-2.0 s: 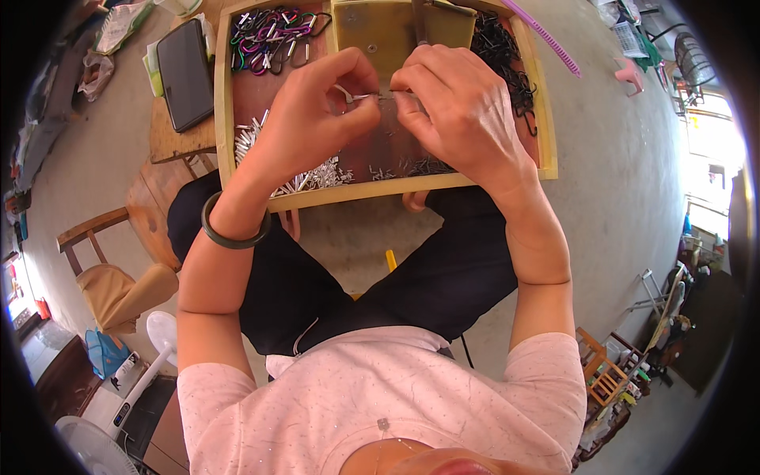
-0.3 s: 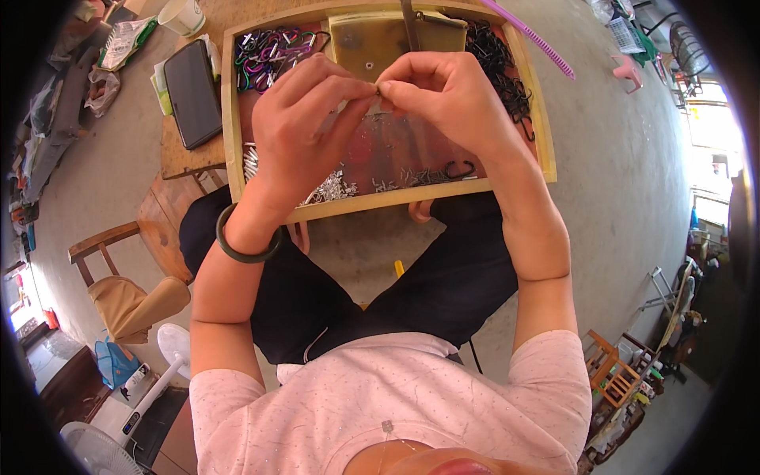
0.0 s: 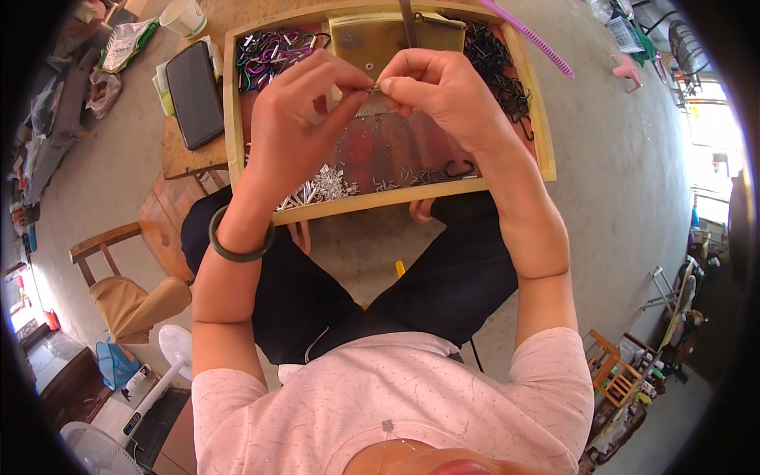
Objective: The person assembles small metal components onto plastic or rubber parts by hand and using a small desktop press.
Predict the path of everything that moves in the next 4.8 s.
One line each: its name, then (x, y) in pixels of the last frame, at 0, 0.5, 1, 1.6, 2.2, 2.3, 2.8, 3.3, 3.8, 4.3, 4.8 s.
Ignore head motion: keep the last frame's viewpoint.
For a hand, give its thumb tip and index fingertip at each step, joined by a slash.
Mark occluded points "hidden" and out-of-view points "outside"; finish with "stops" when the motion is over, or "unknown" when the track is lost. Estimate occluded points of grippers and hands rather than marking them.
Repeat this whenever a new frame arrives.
silver carabiner gate: (372, 89) (360, 57) (348, 29) (346, 34) (348, 32) stops
black carabiner body: (458, 169) (458, 169) (458, 169) (458, 169) (453, 169) (455, 169) (446, 124) (373, 82) (359, 33) (361, 23) (362, 27)
left hand: (364, 94)/(365, 84) (358, 88)/(355, 76) (303, 41)/(304, 32) (293, 45)/(298, 37) (290, 41)/(299, 36) (297, 40)/(306, 36) (320, 51)/(329, 48) (360, 86)/(363, 97) (347, 45)/(347, 49) (353, 35)/(335, 38) (351, 41)/(332, 58)
right hand: (381, 84)/(376, 92) (378, 77)/(363, 67) (358, 8)/(347, 10) (360, 8)/(350, 19) (465, 154)/(463, 149) (472, 166)/(471, 161) (463, 134)/(459, 131) (403, 95)/(388, 89) (369, 46)/(363, 6) (362, 40)/outside (362, 45)/(362, 3)

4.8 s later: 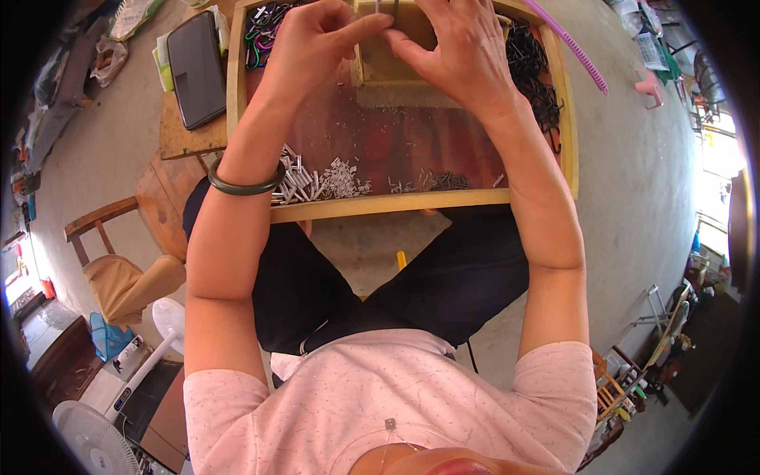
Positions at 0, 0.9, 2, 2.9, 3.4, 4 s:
black carabiner body: (395, 7) hidden hidden hidden (374, 21) (370, 19)
left hand: (380, 21)/(356, 38) (362, 13)/outside (367, 23)/outside (373, 20)/outside (373, 21)/outside (374, 24)/outside
right hand: (393, 27)/outside (398, 1)/outside (397, 7)/outside (373, 165)/(373, 159) (398, 1)/outside (399, 1)/outside

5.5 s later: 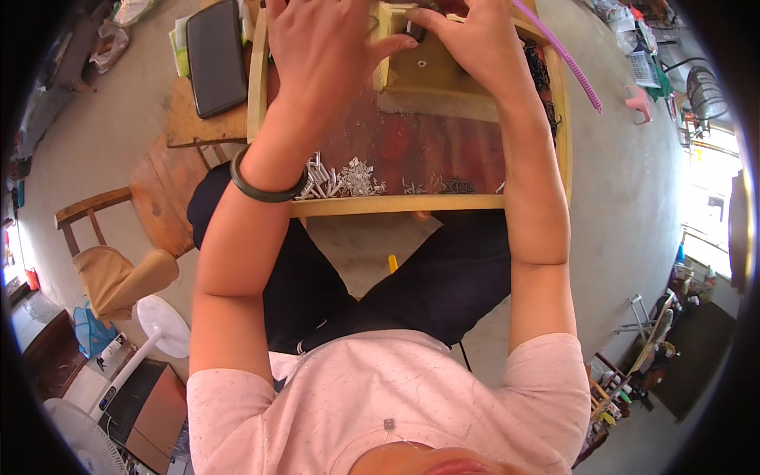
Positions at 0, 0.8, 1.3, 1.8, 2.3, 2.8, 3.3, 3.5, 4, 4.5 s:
silver carabiner gate: (408, 26) (372, 7) hidden hidden hidden hidden hidden hidden hidden hidden
black carabiner body: (417, 31) (372, 22) hidden hidden hidden hidden hidden hidden hidden hidden
silver carabiner gate: hidden hidden hidden hidden (459, 81) (449, 83) (448, 84) (459, 105) (466, 112) hidden
left hand: (399, 36)/outside (370, 26)/(365, 14) (338, 3)/(320, 1) (360, 16)/(339, 21) (428, 96)/(436, 75) (439, 90)/(444, 77) (439, 87)/(438, 78) (456, 106)/(453, 95) (462, 116)/(457, 111) (434, 91)/(434, 90)
right hand: (416, 7)/outside (469, 29)/(453, 20) (347, 170)/(339, 170) (351, 170)/(347, 166) (472, 73)/(459, 65) (505, 119)/(505, 111) (499, 150)/(499, 144) (493, 133)/(491, 127) (478, 116)/(476, 106) (452, 143)/(450, 138)

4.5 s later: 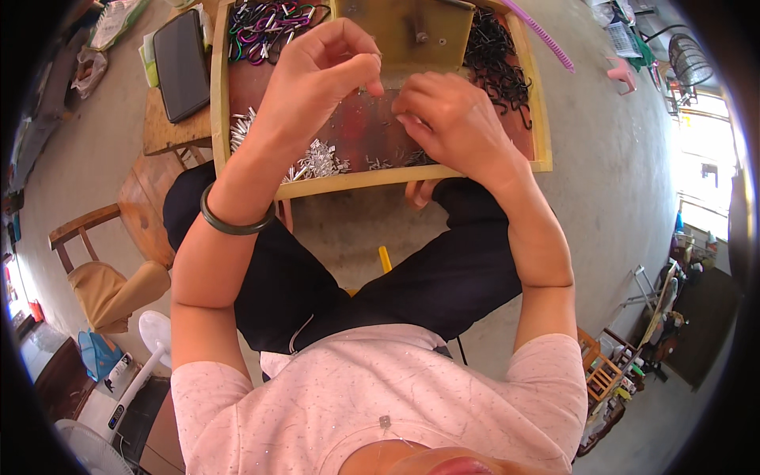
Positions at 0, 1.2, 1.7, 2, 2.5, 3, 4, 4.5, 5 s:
silver carabiner gate: hidden (370, 91) (377, 91) hidden hidden hidden hidden outside outside
small metal spring insert: hidden (397, 97) (395, 94) (391, 77) (389, 70) hidden hidden hidden hidden
left hand: (374, 59)/(376, 59) (375, 97)/(383, 83) (367, 97)/(378, 85) (374, 82)/(376, 75) (372, 70)/(377, 61) (369, 68)/(366, 54) (279, 4)/outside (310, 8)/(314, 8) (330, 12)/(333, 9)
right hand: (410, 113)/(406, 108) (404, 99)/(399, 107) (402, 91)/(397, 99) (397, 79)/(388, 79) (394, 68)/(388, 73) (392, 58)/(383, 42) outside (499, 112)/(499, 109) (486, 93)/(484, 85)

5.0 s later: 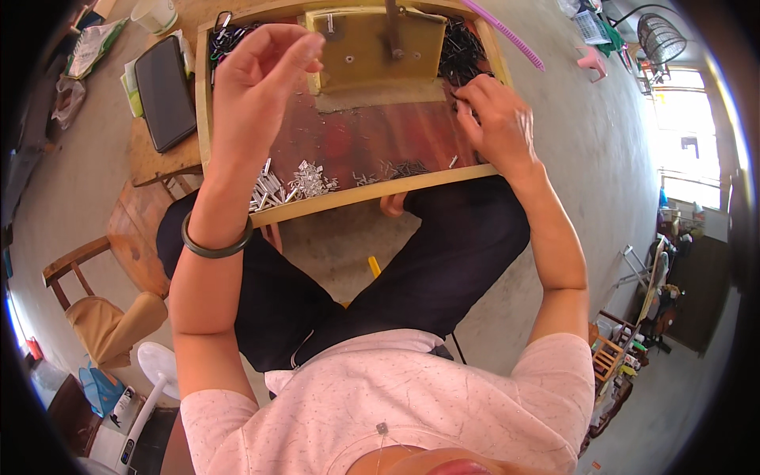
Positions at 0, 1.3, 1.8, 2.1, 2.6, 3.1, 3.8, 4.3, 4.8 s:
black carabiner body: (456, 97) (344, 17) (340, 17) (339, 20) (343, 19) hidden hidden hidden hidden
left hand: (314, 39)/(316, 35) (327, 24)/(320, 32) (340, 30)/(310, 44) (335, 29)/(311, 44) (336, 36)/(308, 65) (332, 43)/(296, 64) (315, 41)/(285, 11) (315, 36)/(284, 10) (313, 41)/(279, 14)
right hand: (462, 102)/(460, 95) (350, 37)/outside (348, 36)/outside (349, 36)/outside (351, 39)/(350, 0) (344, 13)/outside (344, 14)/outside (340, 10)/outside (358, 14)/outside

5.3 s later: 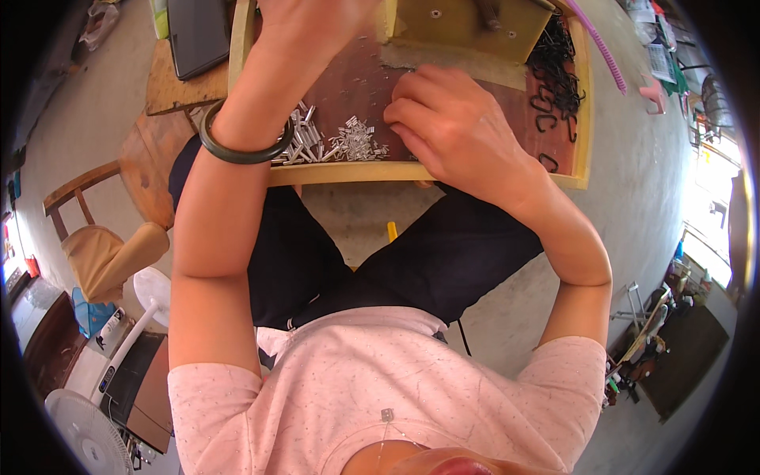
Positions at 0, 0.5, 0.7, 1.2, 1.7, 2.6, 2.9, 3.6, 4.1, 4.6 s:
right hand: (406, 127)/(403, 119) (386, 130)/(383, 123) (393, 119)/(392, 115) (388, 127)/(386, 121) outside outside outside outside (325, 113)/(317, 105) (358, 102)/(356, 88)

